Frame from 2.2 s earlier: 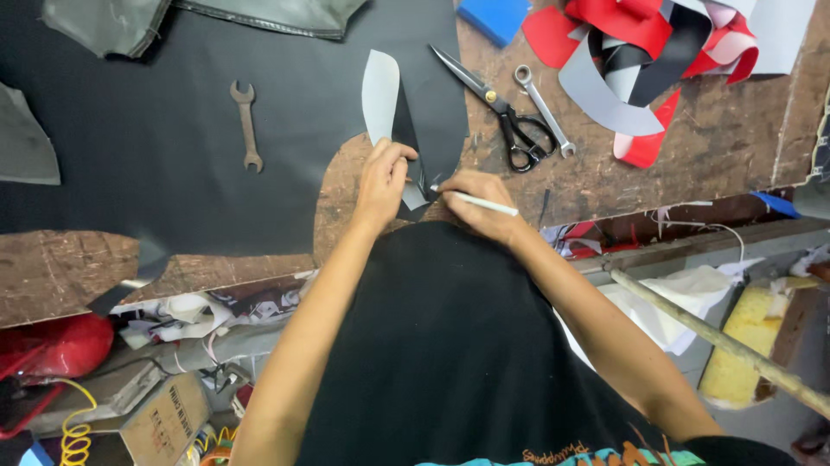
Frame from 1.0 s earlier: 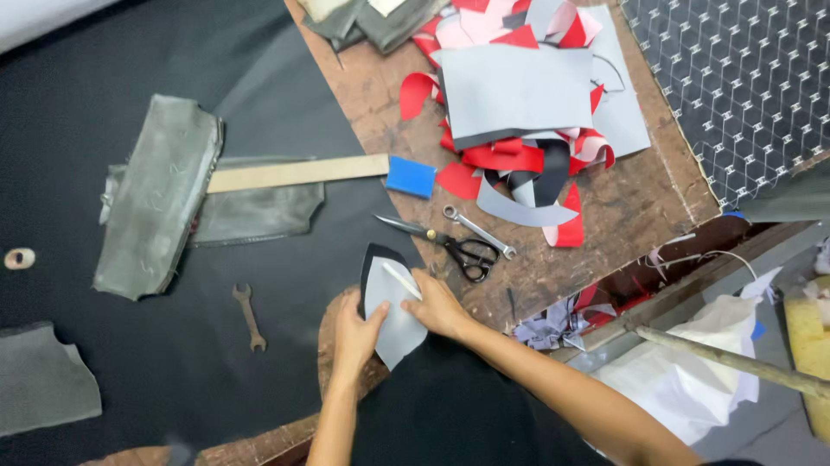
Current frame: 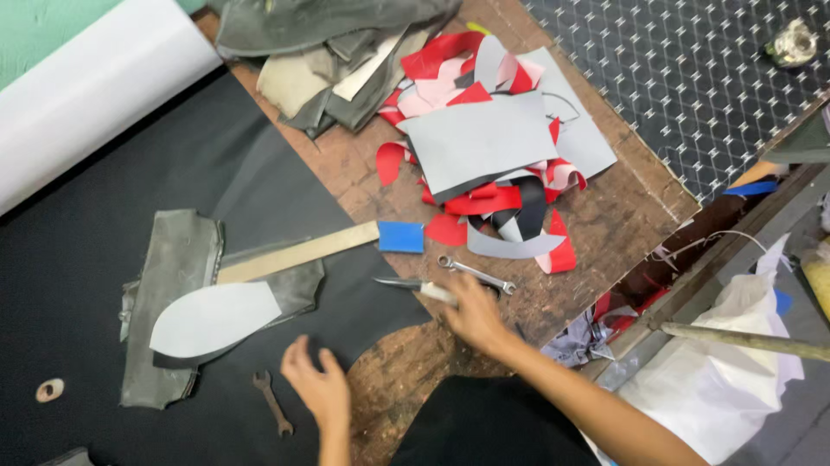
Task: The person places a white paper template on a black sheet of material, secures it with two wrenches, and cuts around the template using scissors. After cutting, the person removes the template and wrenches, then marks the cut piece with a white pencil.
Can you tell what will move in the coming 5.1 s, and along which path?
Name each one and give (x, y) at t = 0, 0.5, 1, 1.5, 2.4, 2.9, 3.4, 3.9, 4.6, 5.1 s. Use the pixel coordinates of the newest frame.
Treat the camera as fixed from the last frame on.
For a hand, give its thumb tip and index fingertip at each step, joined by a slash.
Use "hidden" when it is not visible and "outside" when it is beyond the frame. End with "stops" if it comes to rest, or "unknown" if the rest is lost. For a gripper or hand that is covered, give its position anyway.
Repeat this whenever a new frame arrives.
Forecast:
white pencil: (438, 294) (466, 245) (494, 196) (498, 176) (540, 35) (553, 166) (543, 125) (406, 53) (420, 71) (495, 124)
pile of red, pink and black scraps: (480, 162) (481, 142) (510, 156) (512, 143) (509, 148) (515, 161) (514, 145) stops
light grey rectangular piece: (480, 145) (487, 123) (523, 139) (525, 134) (520, 148) (519, 149) (531, 128) stops
left hand: (323, 352)/(300, 340) (346, 352)/(331, 334) (345, 355)/(329, 338) (341, 358)/(326, 343) (338, 366)/(320, 351) stops
right hand: (445, 309)/(438, 278) (465, 190)/(457, 140) (518, 201)/(501, 167) (495, 183)/(499, 151) (525, 63)/(524, 64) (537, 180)/(567, 142) (521, 137)/(531, 121) (398, 69)/(407, 63) (419, 89)/(424, 88) (471, 150)/(473, 141)

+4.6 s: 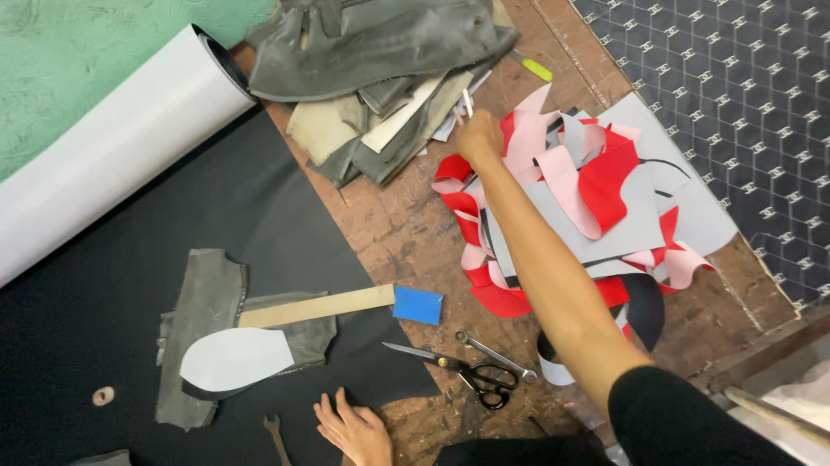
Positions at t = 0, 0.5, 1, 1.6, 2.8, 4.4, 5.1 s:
white pencil: (468, 104) (539, 193) (592, 231) (532, 214) (458, 313) (465, 106) (477, 120)
thin wooden stick: hidden (487, 212) (523, 207) (505, 224) (577, 21) stops
right hand: (464, 124)/(471, 121) (508, 219)/(511, 209) (557, 226)/(563, 221) (530, 231)/(538, 216) (458, 325)/(459, 316) (492, 110)/(478, 100) (444, 387)/(431, 376)

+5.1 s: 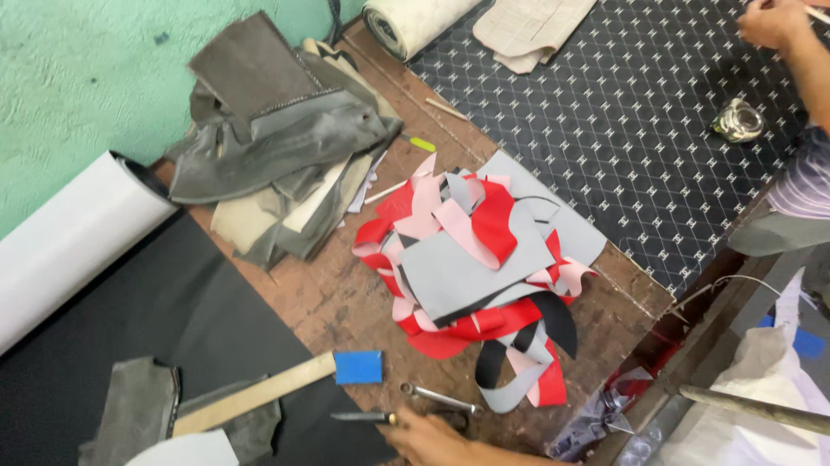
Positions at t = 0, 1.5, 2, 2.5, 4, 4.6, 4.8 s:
black-handled scissors: (396, 418) (396, 418) (396, 418) outside (246, 460) (135, 428) (149, 436)
left hand: (314, 444)/(288, 434) outside outside outside outside outside outside
right hand: (404, 449)/(390, 441) (394, 451)/(384, 439) (478, 387)/(472, 363) outside outside/(255, 460) (156, 451)/(151, 424) outside/(159, 463)

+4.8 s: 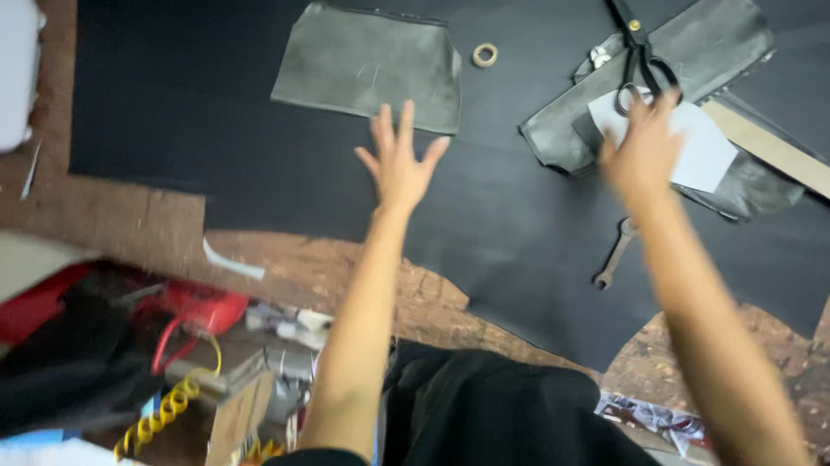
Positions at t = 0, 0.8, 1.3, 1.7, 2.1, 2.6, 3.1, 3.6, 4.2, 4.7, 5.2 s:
dark open-ended wrench: (616, 254) (616, 254) (616, 254) (616, 254) (616, 254) (616, 254) (616, 254) (616, 254) (662, 244) (678, 253) (687, 256)
large black sheet of material: (480, 136) (427, 164) (443, 163) (445, 162) (448, 164) (458, 160) (469, 155) (462, 140) (456, 132) stops
long grey leather panel: (648, 80) (648, 80) (648, 80) (648, 80) (648, 80) (648, 80) (648, 80) (648, 80) (648, 80) (686, 96) (552, 257)
left hand: (438, 144)/(402, 108) (217, 238)/(204, 237) (225, 210)/(219, 211) (222, 214)/(212, 212) (238, 230)/(224, 220) (445, 246)/(432, 226) (564, 401)/(590, 392) (473, 247)/(479, 222) (540, 204)/(545, 163) (579, 159)/(623, 136) (581, 296)/(647, 278)
right hand: (605, 129)/(631, 103) (609, 340)/(643, 361) (616, 335)/(632, 340) (618, 338)/(637, 340) (643, 357)/(670, 344) unknown

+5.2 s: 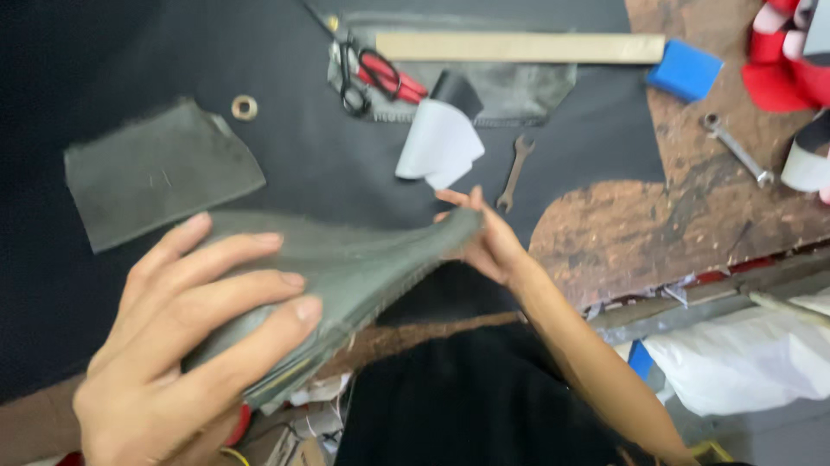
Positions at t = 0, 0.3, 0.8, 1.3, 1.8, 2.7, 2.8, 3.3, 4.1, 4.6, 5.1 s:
dark open-ended wrench: (515, 173) (515, 173) (515, 173) (515, 173) (527, 156) (547, 162) stops
long grey leather panel: (331, 278) (396, 267) (413, 259) (414, 248) (410, 250) (408, 250) (407, 250) (401, 260) (111, 163) stops
wide trapezoid grey leather panel: (162, 175) (162, 175) (162, 175) (162, 175) (162, 175) (162, 175) (162, 175) (162, 175) (180, 171) (352, 242) (416, 239)
left hand: (274, 347)/(310, 302) (300, 307)/(331, 295) (346, 298)/(321, 251) (344, 286)/(315, 241) (440, 274)/(418, 228) (345, 289)/(312, 244) (341, 287)/(310, 244) (330, 264)/(306, 241) (238, 203)/(199, 173) (385, 270)/(389, 259) (353, 276)/(343, 244)
right hand: (475, 195)/(446, 194) (478, 263)/(481, 231) (505, 263)/(516, 234) (536, 239)/(548, 220) (529, 156)/(545, 150) (504, 257)/(512, 199) (506, 251)/(518, 197) (500, 223)/(512, 205) (449, 272)/(442, 244) (500, 260)/(497, 247) (504, 236)/(512, 217)

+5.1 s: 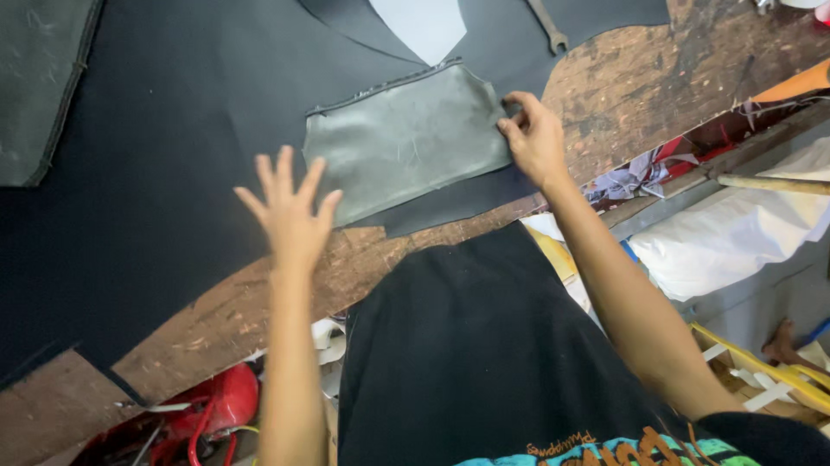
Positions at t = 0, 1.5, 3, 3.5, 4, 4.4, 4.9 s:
wide trapezoid grey leather panel: (405, 145) (331, 131) (419, 116) (419, 121) (415, 120) (416, 117) (413, 113)
left hand: (344, 194)/(325, 160) (385, 177)/(418, 151) (384, 202)/(330, 146) (386, 205)/(330, 150) (357, 195)/(302, 153) (371, 201)/(319, 154) (373, 198)/(321, 147)
right hand: (500, 125)/(506, 100) (470, 195)/(464, 187) (530, 135)/(536, 108) (511, 143)/(520, 109) (512, 153)/(524, 107) (507, 152)/(520, 108) (505, 148)/(522, 105)

